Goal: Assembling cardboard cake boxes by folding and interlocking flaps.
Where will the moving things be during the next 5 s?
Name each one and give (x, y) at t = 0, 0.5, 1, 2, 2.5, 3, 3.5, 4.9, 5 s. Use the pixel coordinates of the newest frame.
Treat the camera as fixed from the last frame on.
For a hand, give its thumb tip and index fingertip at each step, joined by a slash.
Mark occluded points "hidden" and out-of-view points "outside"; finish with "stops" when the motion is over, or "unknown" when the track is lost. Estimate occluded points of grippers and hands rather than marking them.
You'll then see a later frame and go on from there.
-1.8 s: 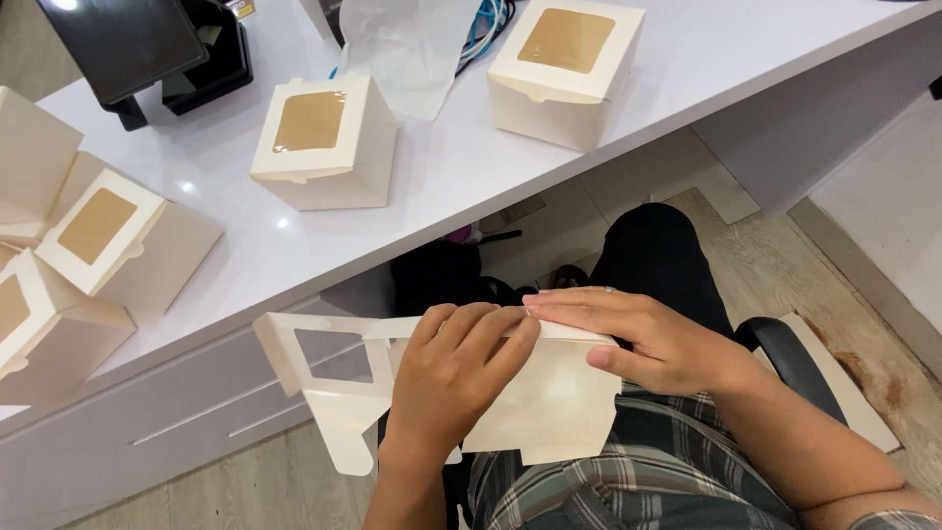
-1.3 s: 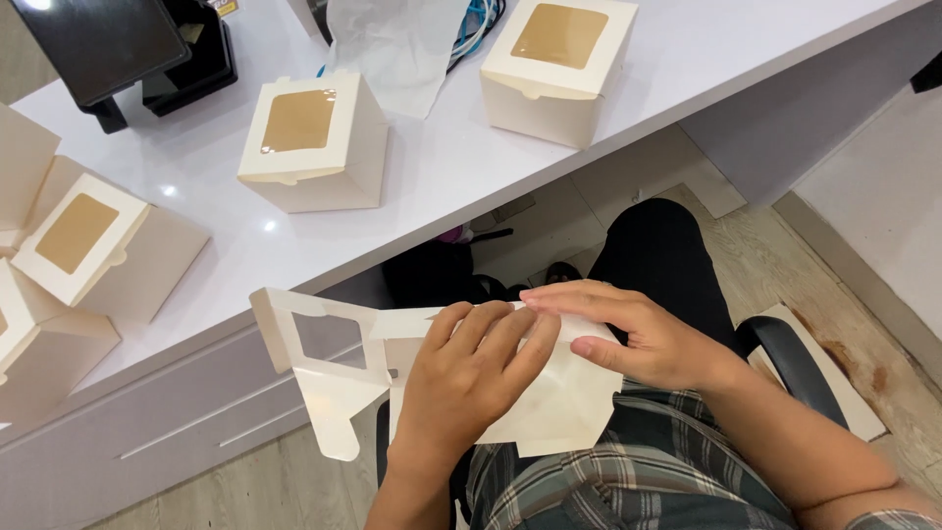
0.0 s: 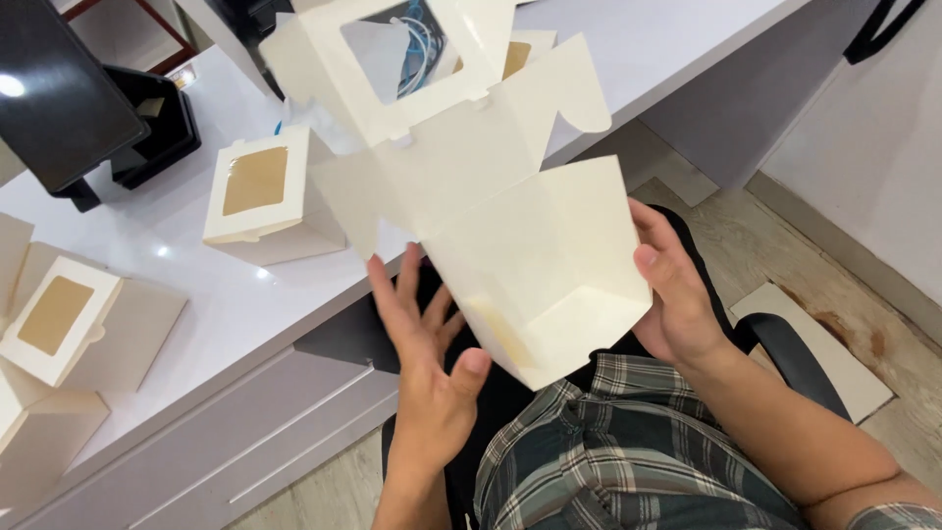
white cardboard cake box with window lid: (478, 199) (411, 257) (469, 247) (570, 207) (597, 270) (556, 295) (579, 282) (609, 288) (596, 292)
left hand: (479, 347)/(369, 260) (449, 364)/(337, 291) (467, 343)/(402, 265) (544, 309)/(479, 216) (543, 387)/(527, 319) (517, 390)/(516, 346) (531, 367)/(532, 328) (522, 324)/(505, 285) (514, 328)/(494, 291)
right hand: (642, 252)/(616, 204) (549, 306)/(522, 227) (594, 291)/(566, 200) (674, 284)/(667, 189) (714, 305)/(644, 282) (618, 301)/(575, 300) (634, 281)/(623, 287) (610, 320)/(588, 301) (598, 322)/(580, 305)

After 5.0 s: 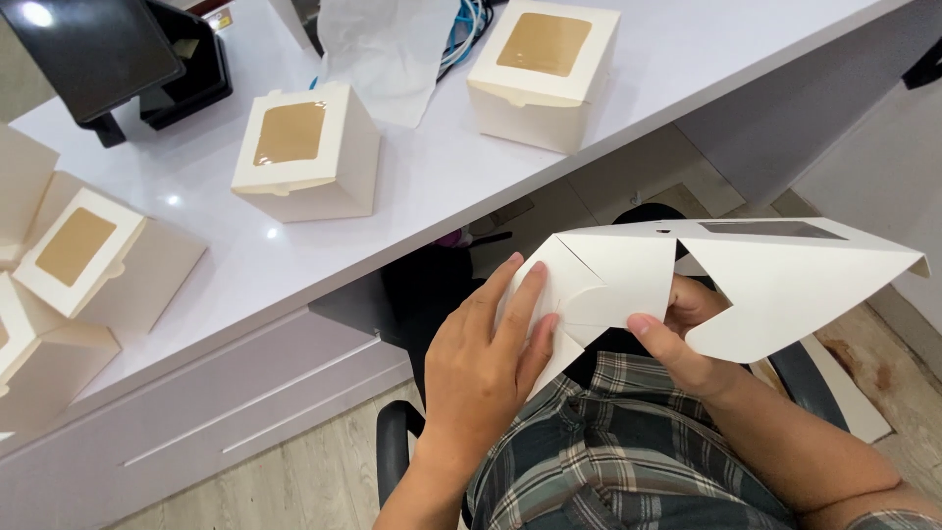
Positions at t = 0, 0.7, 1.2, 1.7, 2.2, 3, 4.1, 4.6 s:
white cardboard cake box with window lid: (640, 287) (643, 295) (672, 288) (683, 290) (637, 306) (549, 295) (663, 303) (570, 297)
left hand: (553, 313)/(538, 272) (560, 334)/(539, 276) (578, 305)/(589, 256) (590, 292)/(630, 251) (565, 307)/(579, 264) (478, 318)/(410, 247) (595, 312)/(589, 204) (493, 275)/(516, 249)
right hand: (634, 318)/(616, 299) (632, 326)/(618, 293) (649, 308)/(641, 256) (635, 319)/(643, 278) (617, 330)/(606, 265) (602, 346)/(592, 308) (769, 245)/(716, 211) (651, 281)/(621, 238)

